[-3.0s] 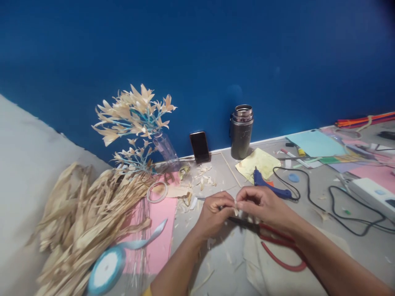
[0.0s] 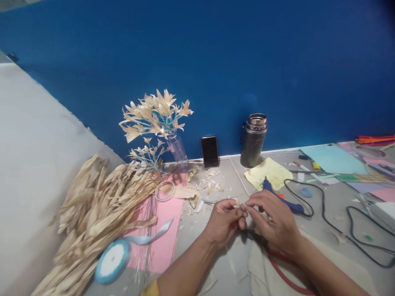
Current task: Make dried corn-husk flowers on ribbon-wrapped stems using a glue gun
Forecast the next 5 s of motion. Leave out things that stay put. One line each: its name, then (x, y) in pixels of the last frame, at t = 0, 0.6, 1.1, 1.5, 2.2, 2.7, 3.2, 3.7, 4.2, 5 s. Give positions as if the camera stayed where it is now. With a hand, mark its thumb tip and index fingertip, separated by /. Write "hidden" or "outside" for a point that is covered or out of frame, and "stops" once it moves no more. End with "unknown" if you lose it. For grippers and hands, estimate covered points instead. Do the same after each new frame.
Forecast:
small corn-husk flower: (243, 209) (245, 213) (246, 218) (244, 215) (243, 210) (240, 207) (241, 205) (204, 186) (199, 186) (199, 184)
left hand: (244, 212)/(240, 212) (247, 210)/(245, 217) (248, 215)/(246, 220) (248, 217)/(243, 221) (241, 212)/(238, 216) (238, 204)/(236, 208) (242, 209)/(241, 207) (206, 186)/(205, 188) (199, 185)/(199, 187) (201, 187)/(200, 188)
right hand: (248, 206)/(246, 210) (249, 207)/(249, 216) (248, 213)/(249, 220) (245, 213)/(250, 222) (249, 199)/(250, 209) (244, 207)/(246, 213) (246, 204)/(245, 210) (245, 183)/(247, 189) (219, 182)/(219, 184) (211, 184)/(212, 180)

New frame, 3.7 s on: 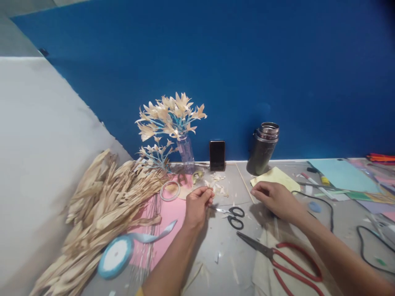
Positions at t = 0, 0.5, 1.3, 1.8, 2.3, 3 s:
small corn-husk flower: (212, 190) (206, 189) (206, 187) (203, 188) (228, 197) (241, 173)
corn-husk petal: hidden hidden (216, 185) (215, 186) (234, 201) (245, 179)
left hand: (214, 190)/(212, 193) (206, 189)/(205, 190) (208, 191)/(206, 191) (205, 189)/(203, 191) (232, 196)/(227, 199) (246, 171)/(240, 176)
right hand: (253, 192)/(254, 198) (225, 187)/(224, 189) (216, 188)/(217, 184) (218, 188)/(216, 189) (235, 201)/(237, 204) (283, 204)/(278, 198)

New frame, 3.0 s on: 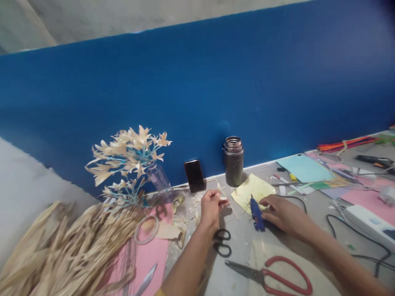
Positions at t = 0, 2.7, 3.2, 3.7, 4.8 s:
blue hot glue gun: (257, 216) (263, 202) (263, 202) (263, 207) (258, 215)
small corn-husk flower: (220, 192) (232, 188) stops
left hand: (224, 189)/(220, 196) (234, 186)/(231, 192) stops
right hand: (265, 215)/(260, 209) (268, 213)/(263, 216) (266, 212)/(261, 213) (273, 218)/(263, 208) (267, 224)/(257, 219)

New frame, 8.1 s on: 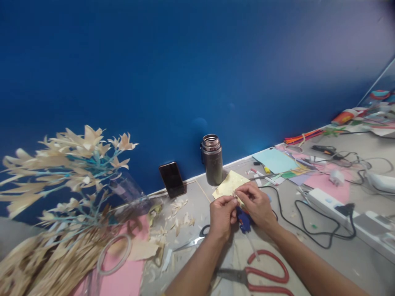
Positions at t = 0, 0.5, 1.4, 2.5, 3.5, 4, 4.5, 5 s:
small corn-husk flower: (238, 200) (238, 197) (238, 199) (235, 196) (225, 205) (161, 231) (160, 236) (156, 235)
left hand: (240, 198)/(237, 202) (234, 195)/(234, 199) (234, 198)/(238, 203) (230, 196)/(234, 201) (219, 205)/(223, 207) (163, 234)/(166, 245) (161, 238)/(166, 248) (159, 237)/(163, 247)
right hand: (238, 192)/(237, 195) (241, 190)/(240, 190) (238, 197)/(239, 200) (237, 197)/(237, 199) (235, 202)/(235, 207) (227, 217)/(229, 223) (188, 222)/(184, 226) (188, 216)/(183, 217)

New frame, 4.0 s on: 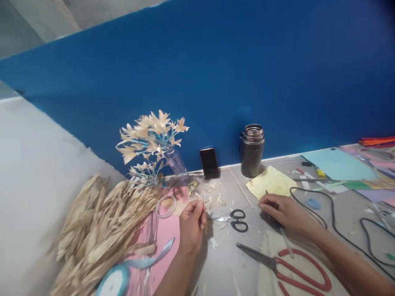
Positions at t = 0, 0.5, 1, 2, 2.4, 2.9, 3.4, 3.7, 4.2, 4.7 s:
blue hot glue gun: (281, 212) (281, 212) (281, 212) (281, 212) (281, 212) (281, 212) (281, 212) (280, 211) (303, 200) (278, 188)
small corn-husk flower: (201, 198) (199, 202) (196, 201) (214, 191) (227, 194) (240, 180) (250, 175) (249, 179) (250, 181) (246, 174)
corn-husk petal: hidden hidden (215, 195) (229, 198) (231, 201) (244, 190) (253, 183) (253, 188) hidden hidden
left hand: (203, 200)/(204, 210) (201, 203)/(202, 213) (199, 202)/(200, 211) (215, 194)/(215, 200) (228, 196)/(228, 202) (237, 183)/(236, 188) (251, 175)/(250, 179) (251, 181)/(249, 185) (250, 181)/(248, 185) (246, 177)/(246, 181)
right hand: (261, 205)/(262, 212) (220, 200)/(216, 202) (220, 195)/(216, 194) (231, 200)/(229, 192) (233, 204)/(234, 196) (261, 258)/(258, 260) (296, 212)/(291, 217) (292, 221)/(281, 210) (309, 214)/(298, 204) (284, 200)/(277, 212)

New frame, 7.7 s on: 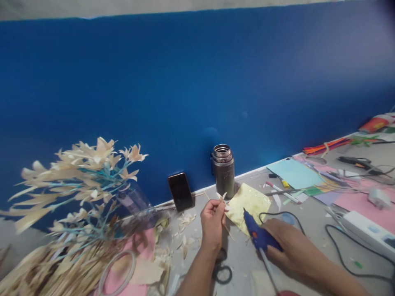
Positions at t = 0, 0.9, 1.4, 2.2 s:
blue hot glue gun: (258, 234) (258, 246) stops
small corn-husk flower: (223, 199) (243, 217) (248, 216) (248, 216)
left hand: (224, 200)/(222, 208) (243, 211)/(240, 216) (248, 216)/(246, 221) (251, 216)/(248, 221)
right hand: (266, 242)/(262, 241) (249, 212)/(247, 218) (249, 208)/(249, 213) (248, 209)/(247, 211)

